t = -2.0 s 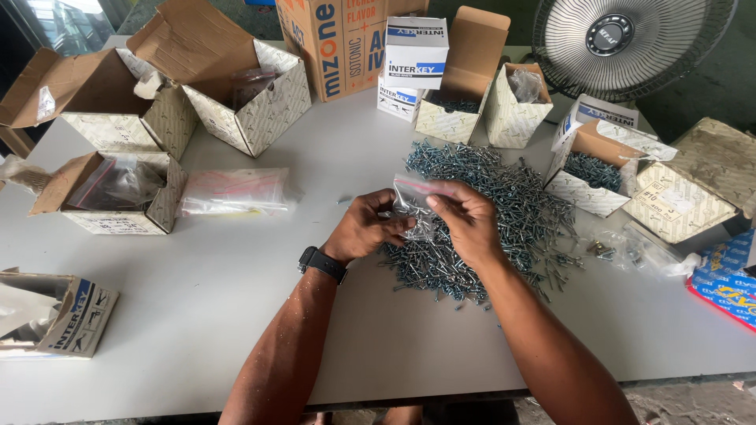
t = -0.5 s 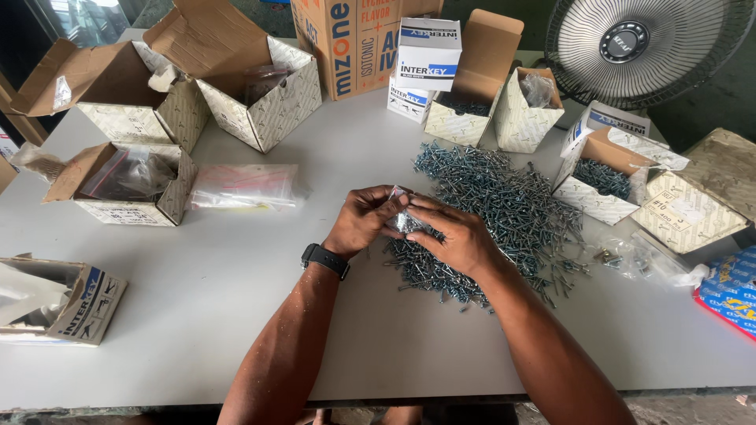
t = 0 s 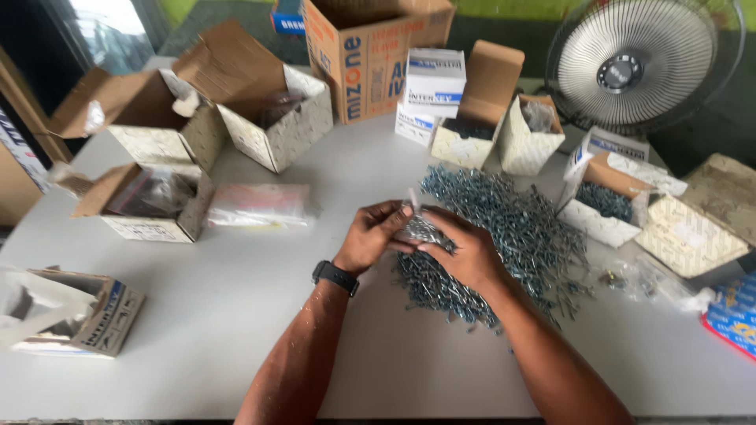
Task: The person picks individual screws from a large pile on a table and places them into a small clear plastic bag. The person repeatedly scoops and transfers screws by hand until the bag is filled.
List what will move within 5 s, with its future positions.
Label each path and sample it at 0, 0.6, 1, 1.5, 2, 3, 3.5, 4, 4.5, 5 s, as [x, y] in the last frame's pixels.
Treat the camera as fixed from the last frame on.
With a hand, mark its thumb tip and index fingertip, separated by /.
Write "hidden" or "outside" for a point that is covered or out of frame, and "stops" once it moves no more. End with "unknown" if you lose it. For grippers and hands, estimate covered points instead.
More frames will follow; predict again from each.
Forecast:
clear zip bag full of screws: [419, 228] [408, 160] [377, 48] hidden hidden hidden hidden hidden hidden hidden
small clear zip bag with red seal: hidden hidden hidden hidden hidden [322, 214] [335, 200] [401, 223] [411, 215] [407, 225]
left hand: [417, 207]/[421, 210] [386, 175]/[389, 149] [353, 52]/[347, 43] outside/[335, 11] [309, 169]/[312, 153] [318, 223]/[321, 206] [311, 221]/[310, 217] [371, 234]/[374, 206] [398, 232]/[385, 209] [419, 244]/[402, 202]
right hand: [422, 244]/[421, 212] [420, 164]/[416, 159] [387, 42]/[392, 46] [389, 9]/[397, 18] [329, 213]/[326, 205] [330, 212]/[339, 199] [360, 189]/[361, 181] [423, 203]/[427, 192] [407, 248]/[416, 228] [426, 232]/[424, 225]

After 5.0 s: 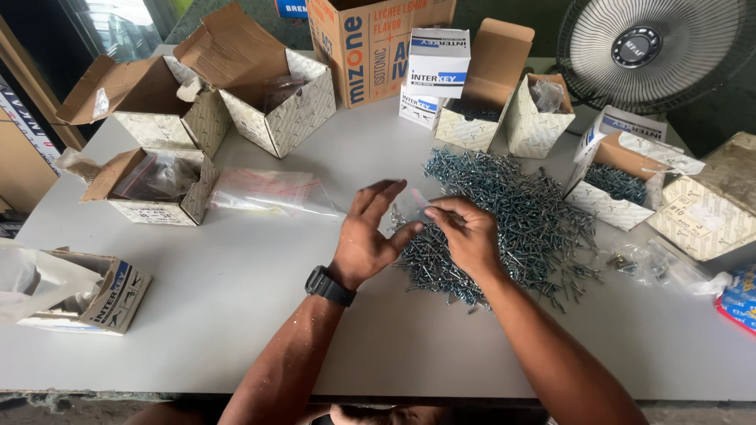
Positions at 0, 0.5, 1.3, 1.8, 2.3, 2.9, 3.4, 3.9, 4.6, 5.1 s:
small clear zip bag with red seal: [411, 207] [416, 221] [408, 231] [411, 228] [404, 225] [395, 239] [399, 222] [414, 228] [399, 224] [405, 215]
left hand: [422, 225]/[404, 182] [437, 251]/[413, 186] [411, 244]/[415, 200] [427, 257]/[415, 190] [426, 246]/[410, 197] [412, 255]/[406, 206] [423, 256]/[399, 190] [412, 242]/[414, 203] [407, 239]/[397, 196] [411, 240]/[414, 182]
right hand: [431, 213]/[428, 207] [420, 221]/[425, 220] [417, 233]/[414, 220] [425, 227]/[416, 219] [420, 222]/[412, 222] [399, 255]/[392, 245] [404, 229]/[418, 223] [419, 225]/[421, 237] [417, 212]/[399, 208] [409, 235]/[415, 219]

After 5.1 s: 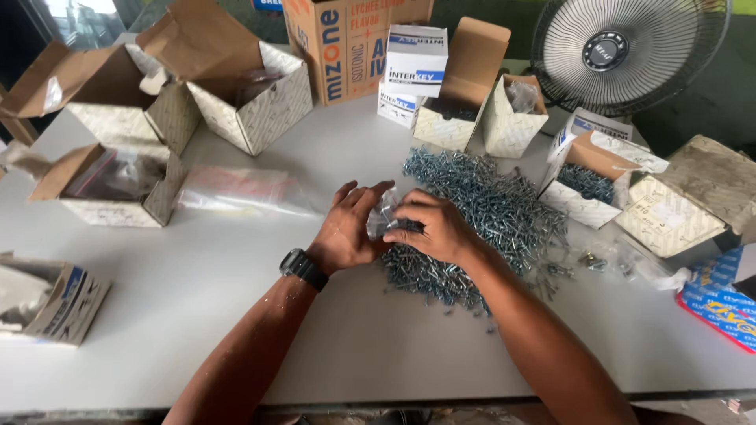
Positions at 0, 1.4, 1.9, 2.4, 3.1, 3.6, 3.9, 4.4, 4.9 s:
small clear zip bag with red seal: [384, 215] [403, 214] [358, 187] [369, 193] [371, 194] stops
left hand: [391, 240]/[393, 181] [403, 228]/[406, 192] [365, 201]/[353, 161] [390, 208]/[369, 173] [387, 210]/[371, 176] [386, 212]/[374, 175] [386, 214]/[375, 178] [386, 216]/[377, 180] [394, 214]/[379, 177]
right hand: [388, 235]/[394, 219] [424, 224]/[418, 200] [504, 211]/[501, 200] [485, 218]/[484, 214] [468, 226]/[463, 210] [491, 201]/[488, 197] [453, 231]/[445, 208] [455, 232]/[450, 225] [463, 216]/[456, 217]

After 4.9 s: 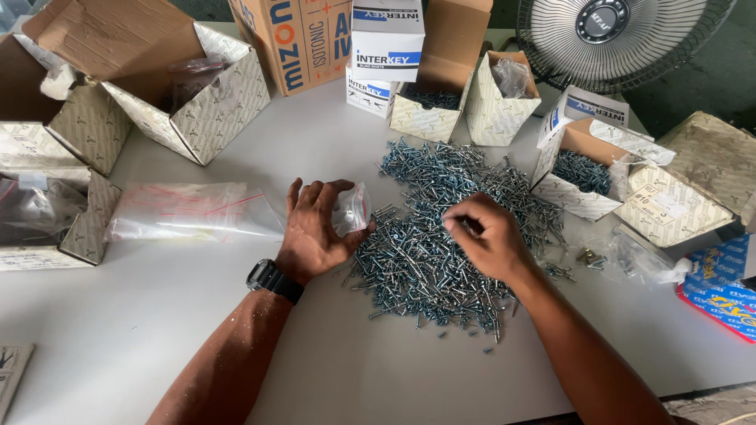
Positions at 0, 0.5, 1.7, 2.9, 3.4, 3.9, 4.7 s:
small handful of screws: [471, 224] [464, 232] [491, 217] [492, 226] [469, 236] [495, 217] [502, 220]
left hand: [374, 228]/[353, 185] [374, 227]/[353, 185] [378, 229]/[357, 187] [377, 230]/[358, 188] [376, 232]/[355, 187] [380, 239]/[363, 189] [380, 244]/[359, 191]
right hand: [451, 220]/[444, 222] [450, 236]/[446, 227] [495, 214]/[495, 209] [486, 209]/[482, 209] [452, 239]/[450, 235] [502, 206]/[487, 206] [501, 211]/[494, 210]

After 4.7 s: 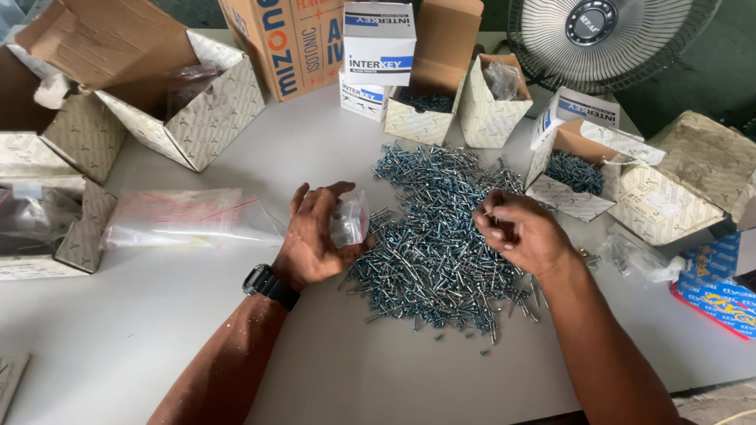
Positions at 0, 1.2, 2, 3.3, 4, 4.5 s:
small handful of screws: [496, 221] [369, 195] hidden hidden hidden hidden
small handful of screws: hidden hidden hidden [424, 232] [427, 202] [399, 206]
left hand: [376, 247]/[354, 195] [376, 236]/[348, 197] [372, 217]/[338, 189] [371, 219]/[341, 194] stops
right hand: [496, 212]/[489, 211] [386, 165]/[362, 150] [409, 265]/[404, 235] [415, 243]/[415, 240] [431, 180]/[416, 186] [388, 213]/[393, 210]

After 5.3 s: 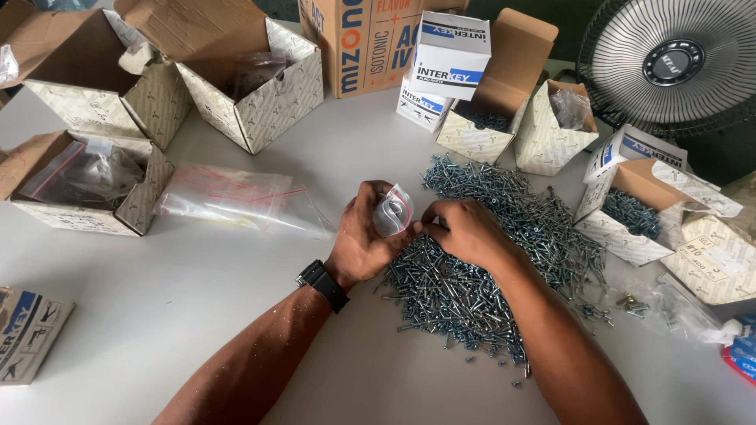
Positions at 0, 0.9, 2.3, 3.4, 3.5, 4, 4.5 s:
small handful of screws: [435, 222] [445, 225] [472, 212] [436, 229] [438, 229] [459, 220] [460, 223]
right hand: [426, 226]/[421, 223] [438, 230]/[434, 230] [469, 198]/[462, 199] [422, 235]/[422, 232] [422, 232]/[424, 230] [430, 236]/[429, 231] [438, 238]/[436, 234]

